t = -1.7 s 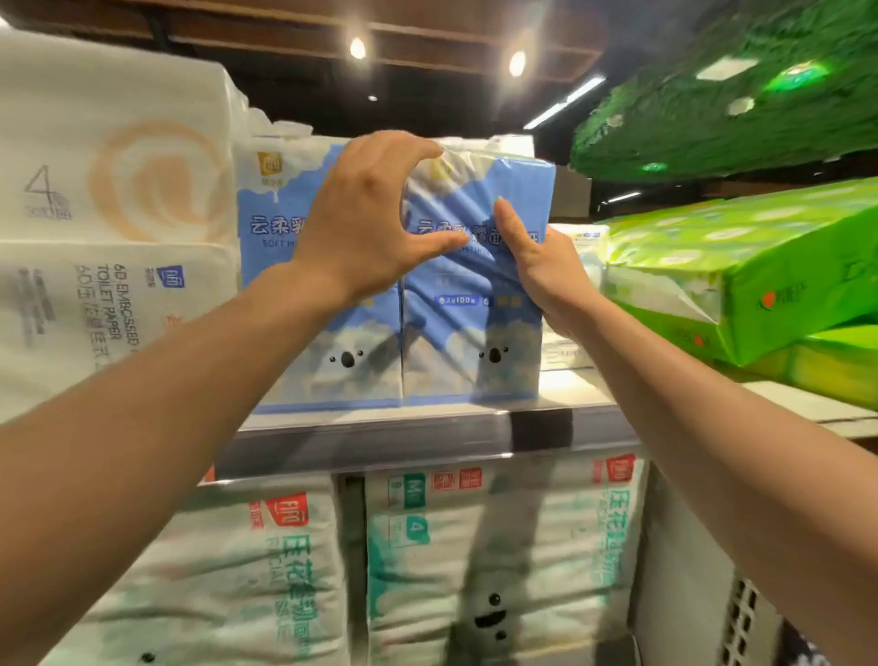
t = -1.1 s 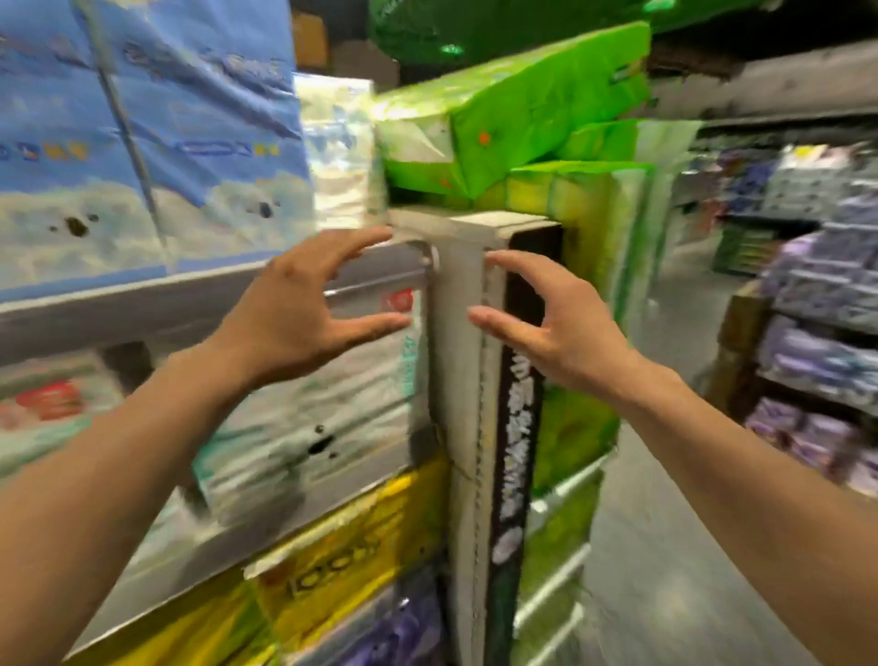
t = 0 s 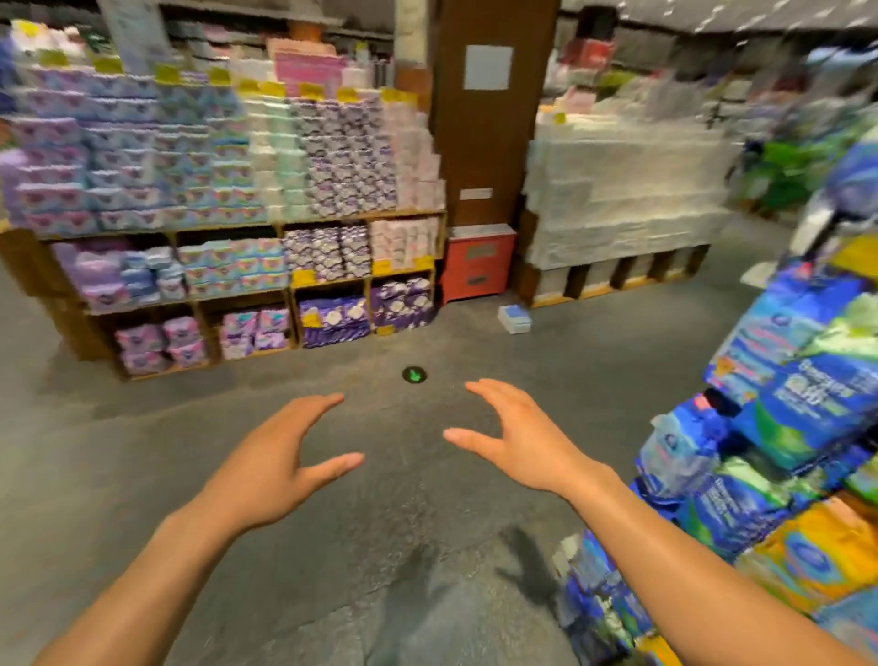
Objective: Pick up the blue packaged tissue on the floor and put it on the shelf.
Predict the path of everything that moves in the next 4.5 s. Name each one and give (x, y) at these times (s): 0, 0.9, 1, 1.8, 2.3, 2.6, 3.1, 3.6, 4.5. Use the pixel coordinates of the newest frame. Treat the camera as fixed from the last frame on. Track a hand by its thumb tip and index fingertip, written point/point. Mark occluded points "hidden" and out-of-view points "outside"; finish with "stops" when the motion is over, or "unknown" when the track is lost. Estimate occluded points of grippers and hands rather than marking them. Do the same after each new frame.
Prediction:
blue koala tissue pack: (514, 319) (514, 319) (514, 319) (514, 319) (514, 319) (514, 319) (514, 319) (517, 319) (522, 203)
left hand: (361, 458)/(347, 396) (494, 238)/(484, 231) (491, 232)/(481, 226) (527, 198)/(524, 203) (540, 200)/(535, 199) (536, 209)/(529, 214) (521, 265)/(511, 275) (510, 308)/(507, 310) (513, 193)/(510, 192)
right hand: (446, 433)/(463, 379) (519, 230)/(531, 233) (518, 225)/(528, 228) (554, 206)/(563, 212) (564, 197)/(569, 203) (554, 207)/(558, 215) (528, 268)/(531, 272) (514, 307)/(516, 311) (521, 192)/(517, 200)

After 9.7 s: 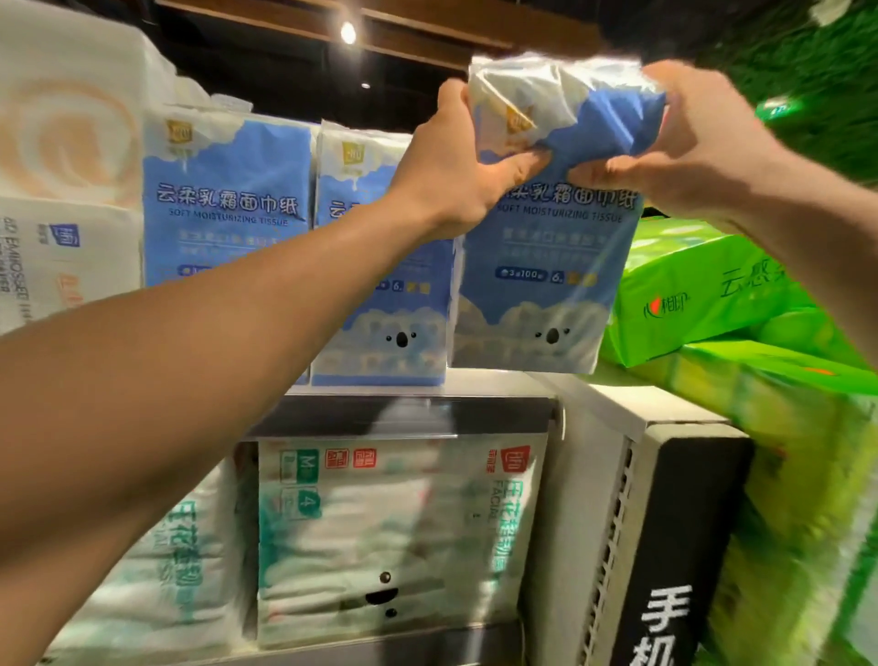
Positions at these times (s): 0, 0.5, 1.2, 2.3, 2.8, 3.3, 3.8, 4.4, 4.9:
blue koala tissue pack: (549, 222) (519, 261) (524, 259) hidden hidden hidden hidden hidden hidden
left hand: (543, 153)/(480, 107) (515, 225)/(447, 124) (481, 257)/(433, 139) unknown
right hand: (571, 177)/(607, 117) (533, 238)/(582, 192) (523, 220)/(583, 109) unknown

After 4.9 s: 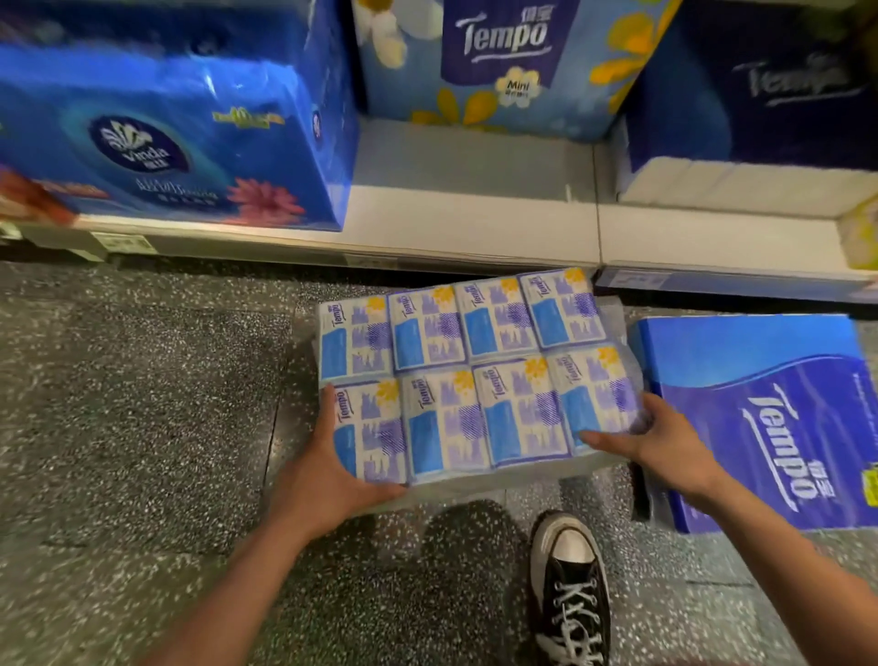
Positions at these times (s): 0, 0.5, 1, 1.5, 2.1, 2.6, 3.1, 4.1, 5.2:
light blue floral Tempo Mini tissue pack: (475, 384) (483, 405) (487, 391) (571, 256) (553, 143) (512, 149) (505, 144) (493, 147) (493, 147)
left hand: (411, 495)/(330, 379) (380, 379)/(299, 298) (374, 405)/(349, 383) (378, 260)/(354, 222) (391, 103)/(354, 85) (371, 62)/(313, 26) (383, 44)/(303, 41) unknown
right hand: (586, 442)/(605, 410) (619, 379)/(632, 348) (615, 390)/(609, 385) (805, 284)/(759, 276) (766, 126)/(740, 144) (708, 53)/(693, 70) (677, 42)/(679, 72) unknown

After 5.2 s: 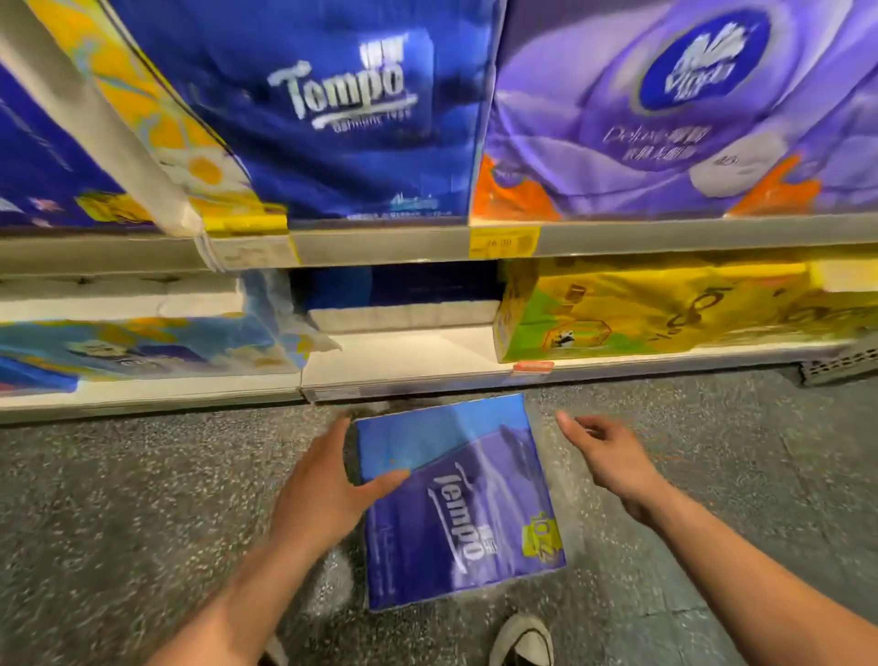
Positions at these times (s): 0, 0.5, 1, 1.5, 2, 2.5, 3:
dark blue Tempo tissue pack: (460, 500) (461, 507) (454, 502) (458, 457) (426, 395) (411, 322) (390, 325)
left hand: (405, 473)/(357, 427) (394, 433)/(368, 439) (384, 416)/(371, 431) (361, 405)/(367, 405) (294, 374)/(310, 371) (280, 303)/(273, 282) (300, 310)/(254, 287)
right hand: (554, 403)/(561, 425) (504, 403)/(515, 426) (505, 408)/(506, 417) (555, 404)/(538, 408) (530, 390)/(518, 367) (525, 306)/(522, 280) (503, 271)/(502, 269)

